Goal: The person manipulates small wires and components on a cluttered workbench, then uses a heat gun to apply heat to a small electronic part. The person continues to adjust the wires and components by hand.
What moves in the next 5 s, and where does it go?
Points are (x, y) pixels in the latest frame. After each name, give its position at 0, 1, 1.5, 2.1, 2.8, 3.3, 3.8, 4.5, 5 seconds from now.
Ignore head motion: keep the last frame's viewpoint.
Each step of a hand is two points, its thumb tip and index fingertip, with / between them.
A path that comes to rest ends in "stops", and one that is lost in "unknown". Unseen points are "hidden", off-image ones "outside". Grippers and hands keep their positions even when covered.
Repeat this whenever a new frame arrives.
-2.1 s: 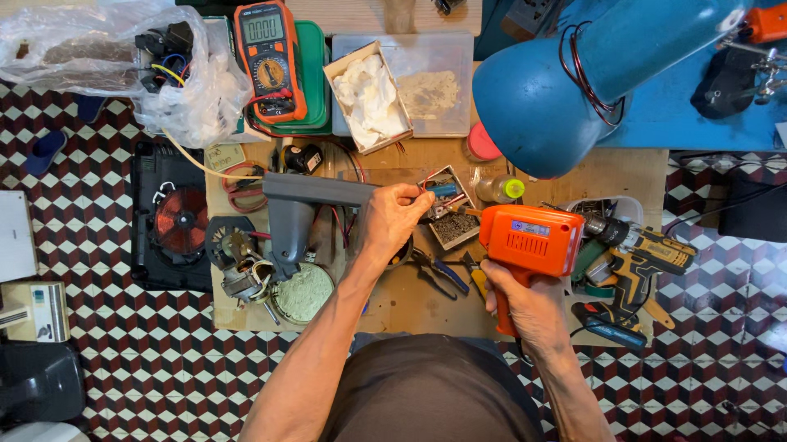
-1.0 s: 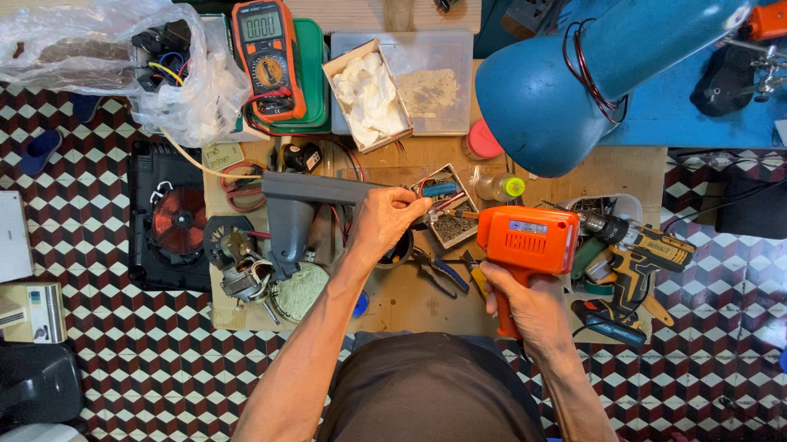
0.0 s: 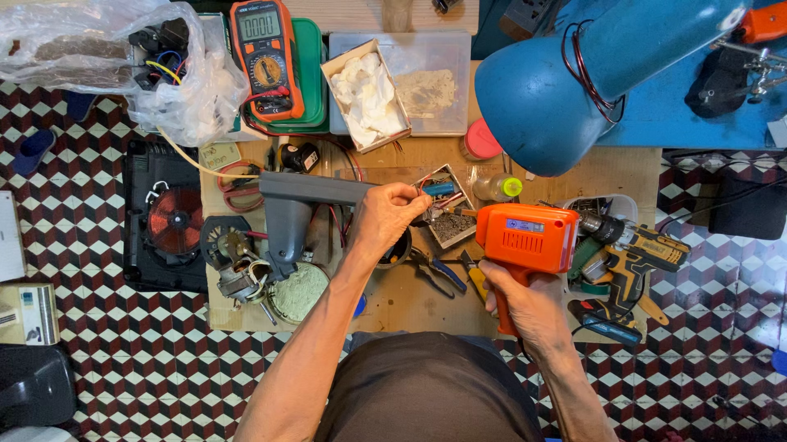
orange soldering gun: (524, 242) (526, 244) (527, 243) (539, 245) (540, 252) (537, 251) (535, 251) (531, 252) (543, 253)

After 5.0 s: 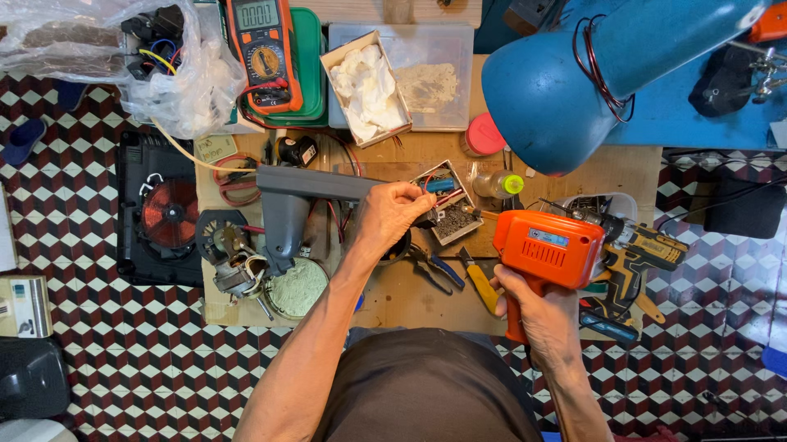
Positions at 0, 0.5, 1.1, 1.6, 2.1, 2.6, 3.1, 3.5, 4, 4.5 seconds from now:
orange soldering gun: (546, 252) (495, 237) (482, 242) (474, 252) (494, 246) (485, 245) (495, 258) (502, 265) stops
small black relay with red wires: (433, 215) (433, 211) (445, 201) (447, 206) (440, 206) (448, 195) (451, 193) (447, 194) (436, 193) (430, 196)
left hand: (431, 200)/(425, 200) (428, 196)/(428, 198) (443, 192)/(446, 185) (443, 198)/(445, 188) (432, 195)/(438, 185) (457, 203)/(454, 181) (453, 200)/(453, 180) (435, 181)/(440, 172) (425, 172)/(433, 173) (417, 171)/(431, 176)
right hand: (503, 273)/(502, 269) (473, 259)/(487, 268) (470, 262)/(480, 269) (473, 275)/(481, 266) (487, 276)/(475, 257) (489, 280)/(476, 253) (491, 289)/(477, 260) (497, 297)/(479, 270) (495, 300)/(478, 273) (492, 302)/(476, 282)

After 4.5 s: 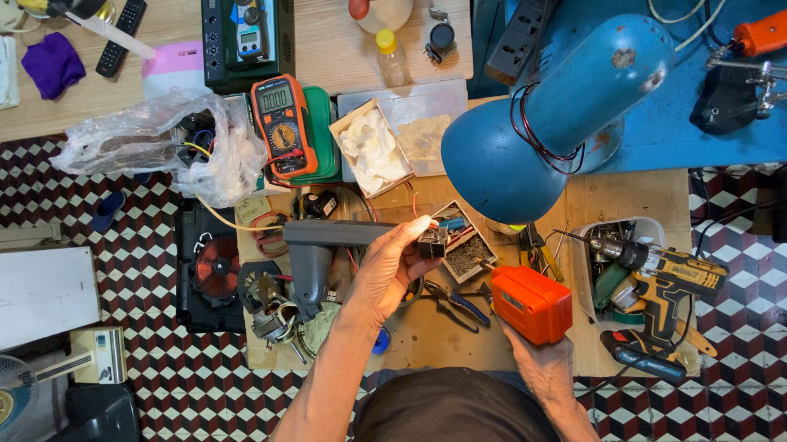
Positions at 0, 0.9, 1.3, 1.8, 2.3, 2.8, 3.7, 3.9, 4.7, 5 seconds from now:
orange soldering gun: (530, 304) (533, 304) (534, 303) (545, 304) (552, 309) (560, 313) (574, 329) (578, 329) (574, 316) (574, 318)
small black relay with red wires: (432, 243) (424, 241) (422, 242) (433, 240) (436, 228) (439, 229) (442, 232) (438, 237) (448, 242) (451, 244)
left hand: (417, 222)/(432, 224) (415, 221)/(427, 226) (412, 221)/(423, 227) (422, 224)/(432, 224) (440, 239)/(435, 222) (445, 248)/(436, 228) (452, 248)/(445, 228) (442, 247)/(439, 229) (447, 233)/(448, 224) (446, 235)/(446, 227)
right hand: (519, 338)/(501, 318) (514, 338)/(500, 322) (507, 334)/(501, 316) (511, 328)/(517, 309) (510, 325)/(523, 308) (518, 335)/(521, 319) (529, 349)/(521, 329) (529, 347)/(522, 329) (528, 344)/(515, 321) (526, 346)/(515, 322)

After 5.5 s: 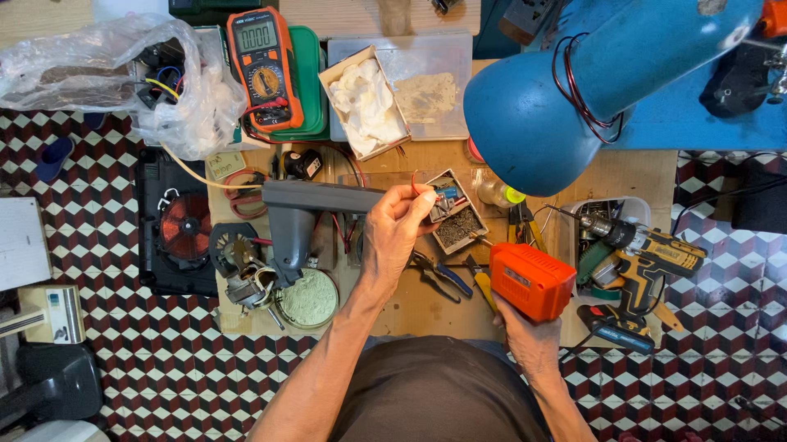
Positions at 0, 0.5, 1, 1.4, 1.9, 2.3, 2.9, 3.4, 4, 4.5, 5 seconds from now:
orange soldering gun: (530, 281) (531, 281) (560, 286) (557, 273) (558, 264) stops
small black relay with red wires: (438, 209) (432, 214) (456, 207) stops
left hand: (427, 198)/(432, 193) (427, 208)/(428, 200) (450, 206)/(450, 197) (450, 197)/(452, 193) stops
right hand: (497, 298)/(502, 290) (499, 304)/(497, 292) (515, 315)/(504, 294) (510, 291)/(513, 282) (509, 277)/(508, 272) stops

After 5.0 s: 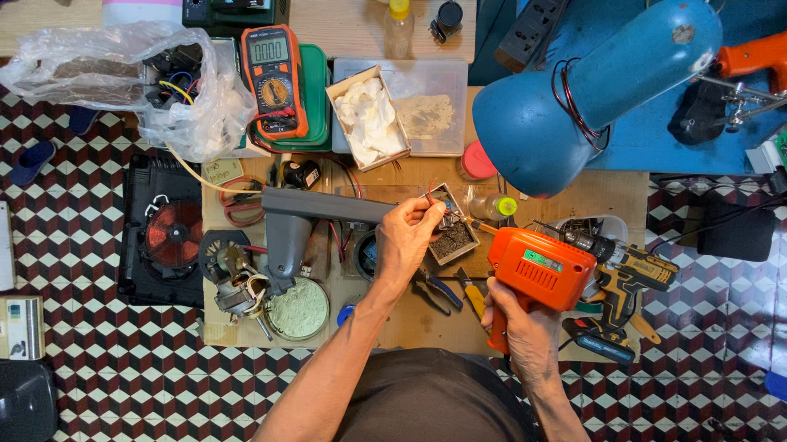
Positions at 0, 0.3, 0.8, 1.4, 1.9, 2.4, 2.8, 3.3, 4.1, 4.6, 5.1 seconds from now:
orange soldering gun: (539, 273) (538, 273) (537, 272) (537, 272) (553, 281) (557, 293) (559, 293) (560, 293) (556, 296) (554, 297) (548, 293)
small black relay with red wires: (449, 217) (448, 218) (448, 218) (447, 218) (447, 217) (445, 215) (444, 217) (447, 209) (447, 193) (446, 191) (430, 168)
left hand: (441, 207)/(439, 205) (440, 206)/(439, 204) (440, 206)/(439, 204) (440, 206)/(438, 204) (440, 205)/(439, 204) (432, 203)/(439, 201) (434, 202)/(440, 201) (436, 196)/(439, 197) (451, 210)/(442, 189) (451, 212)/(433, 180) (435, 187)/(423, 155)
right hand: (495, 286)/(497, 280) (494, 286)/(496, 281) (494, 285)/(496, 280) (494, 287)/(495, 280) (507, 292)/(508, 282) (512, 302)/(512, 291) (513, 302)/(513, 292) (514, 304)/(512, 295) (512, 305)/(510, 295) (507, 306)/(503, 304) (502, 305)/(498, 304)

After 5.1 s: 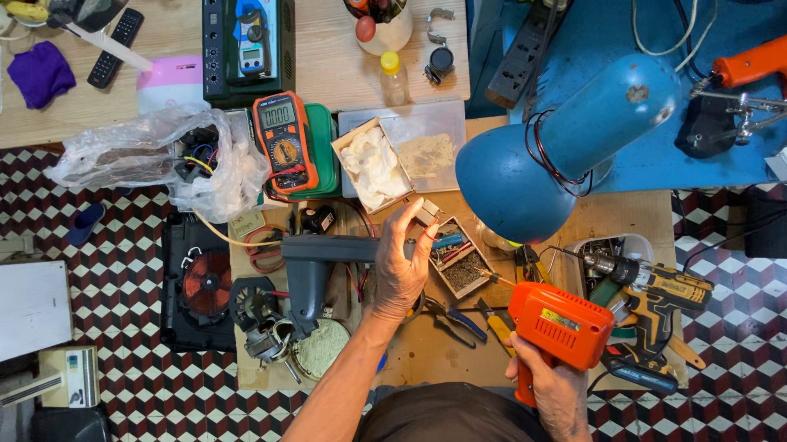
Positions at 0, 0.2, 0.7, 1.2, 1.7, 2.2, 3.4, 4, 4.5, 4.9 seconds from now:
orange soldering gun: (558, 328) (557, 324) (555, 321) (554, 323) (570, 335) (606, 320) (609, 331) stops
small black relay with red wires: (427, 212) (422, 209) (419, 206) (438, 212) (420, 220) (436, 258) (467, 268) (477, 249) (488, 249) (488, 255)
left hand: (434, 229)/(419, 202) (431, 224)/(415, 198) (428, 221)/(411, 194) (444, 230)/(429, 201) (424, 233)/(399, 201) (421, 257)/(420, 241) (446, 263)/(464, 250) (451, 243)/(470, 240) (464, 239)/(479, 227) (472, 242)/(478, 230)
right hand: (515, 339)/(512, 338) (516, 337)/(513, 335) (515, 334)/(510, 335) (513, 335)/(508, 336) (537, 350)/(525, 363) (585, 318)/(567, 319) (510, 321)/(530, 275) (487, 268)/(487, 237) (496, 268)/(497, 238) (485, 277)/(503, 243)

